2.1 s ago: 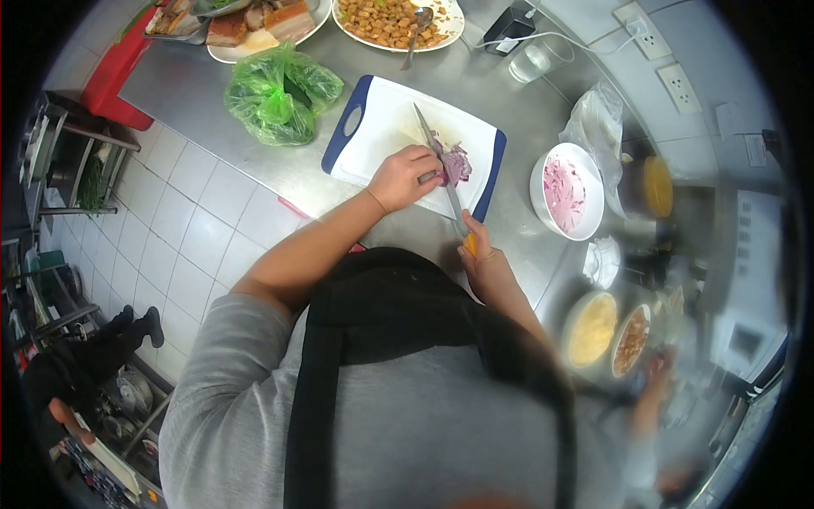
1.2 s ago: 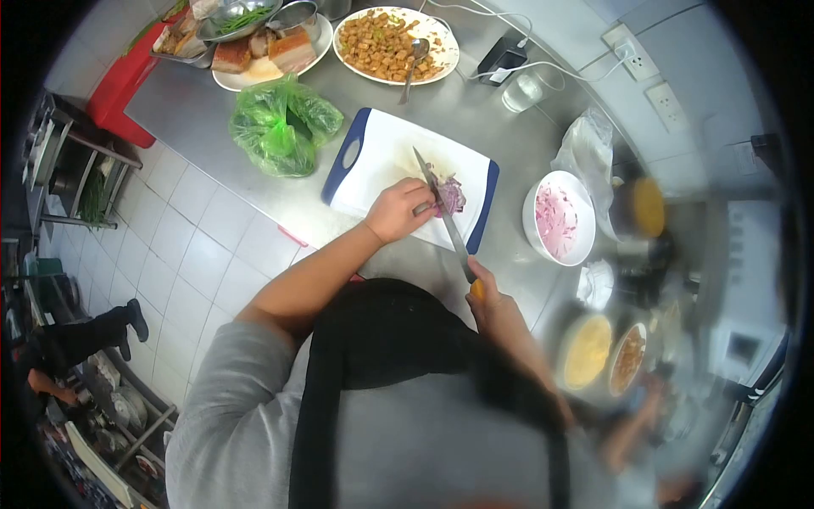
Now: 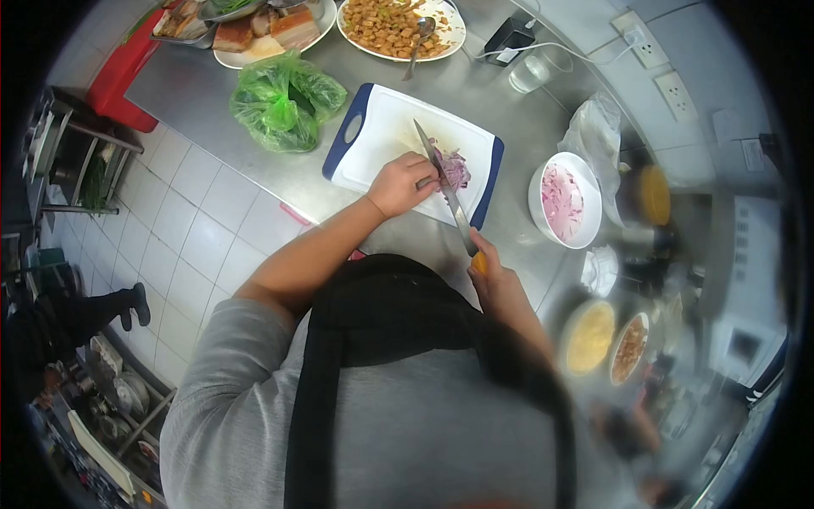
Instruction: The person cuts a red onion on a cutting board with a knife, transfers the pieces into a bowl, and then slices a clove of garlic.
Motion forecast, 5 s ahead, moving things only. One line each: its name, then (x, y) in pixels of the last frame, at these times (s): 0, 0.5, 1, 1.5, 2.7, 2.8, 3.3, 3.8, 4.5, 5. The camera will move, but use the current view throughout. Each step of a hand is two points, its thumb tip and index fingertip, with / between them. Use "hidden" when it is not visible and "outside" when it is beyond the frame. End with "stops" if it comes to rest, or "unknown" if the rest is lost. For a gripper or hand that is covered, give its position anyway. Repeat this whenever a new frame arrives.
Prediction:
chef's knife with yellow handle: (455, 206) (447, 200) (464, 220) (464, 230) (485, 254) (484, 249) (441, 232) (512, 242) (591, 310) (563, 284)
chopped red onion: (452, 172) (450, 171) (463, 185) (463, 185) (455, 180) (455, 175) (442, 162) (519, 156) (566, 203) (566, 203)
left hand: (434, 185)/(432, 179) (434, 186)/(432, 182) (445, 200)/(448, 196) (461, 265)/(489, 236) (465, 198)/(459, 142) (474, 194)/(461, 147) (457, 162)/(451, 144) (542, 169)/(539, 150) (606, 206)/(605, 194) (595, 139)/(602, 159)
right hand: (472, 272)/(478, 232) (461, 256)/(468, 221) (473, 265)/(476, 229) (471, 287)/(488, 251) (488, 294)/(491, 265) (485, 287)/(490, 259) (440, 261)/(447, 232) (502, 277)/(515, 245) (580, 341)/(590, 317) (557, 329)/(564, 300)

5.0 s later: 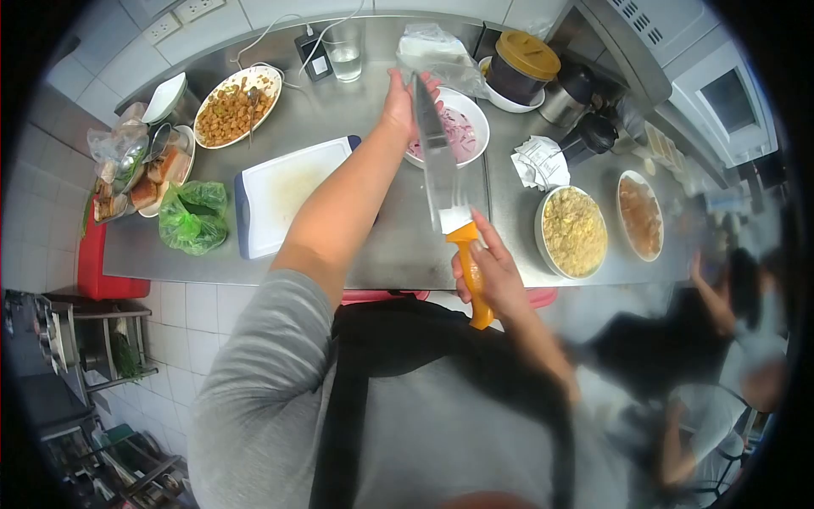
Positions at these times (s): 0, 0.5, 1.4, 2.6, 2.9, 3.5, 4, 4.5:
chef's knife with yellow handle: (446, 197) (472, 222) (437, 239) (388, 244) (409, 261) (475, 264) (451, 257) (454, 262)
small pale garlic piece: hidden (375, 168) (375, 165) hidden hidden hidden hidden (395, 190)
left hand: (386, 64)/(428, 71) (369, 156)/(370, 145) (372, 171)/(384, 155) (332, 224)/(333, 202) (311, 208)/(307, 189) (348, 156)/(353, 155) (380, 194)/(388, 187) (395, 195)/(395, 189)
right hand: (473, 243)/(469, 212) (507, 267)/(497, 240) (460, 269)/(453, 248) (426, 262)/(412, 243) (455, 276)/(437, 259) (509, 306)/(499, 282) (484, 296)/(473, 275) (486, 295)/(473, 274)

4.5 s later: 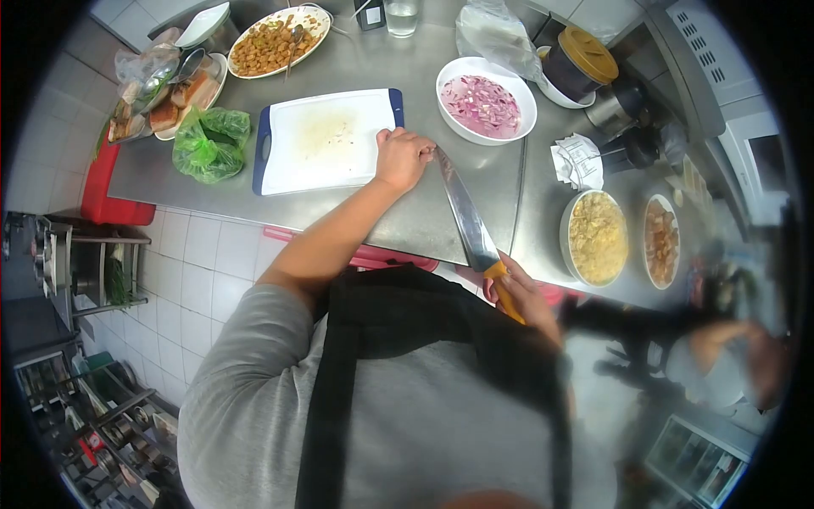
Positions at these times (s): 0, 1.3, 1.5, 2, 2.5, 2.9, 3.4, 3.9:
chef's knife with yellow handle: (476, 238) (450, 177) (414, 191) (396, 196) (376, 223) (348, 221) (350, 224) (395, 210)
small pale garlic piece: (430, 151) (347, 129) (334, 126) (332, 130) (330, 133) (316, 123) (314, 140) hidden
left hand: (429, 157)/(430, 151) (348, 159)/(326, 127) (336, 133)/(324, 125) (331, 159)/(322, 134) (322, 155)/(328, 137) (327, 143)/(326, 139) (319, 148)/(315, 141) (354, 146)/(372, 123)
right hand: (502, 278)/(492, 255) (466, 212)/(465, 176) (442, 229)/(434, 192) (425, 236)/(419, 206) (400, 259)/(396, 235) (368, 252)/(369, 229) (370, 255)/(372, 234) (415, 249)/(414, 224)

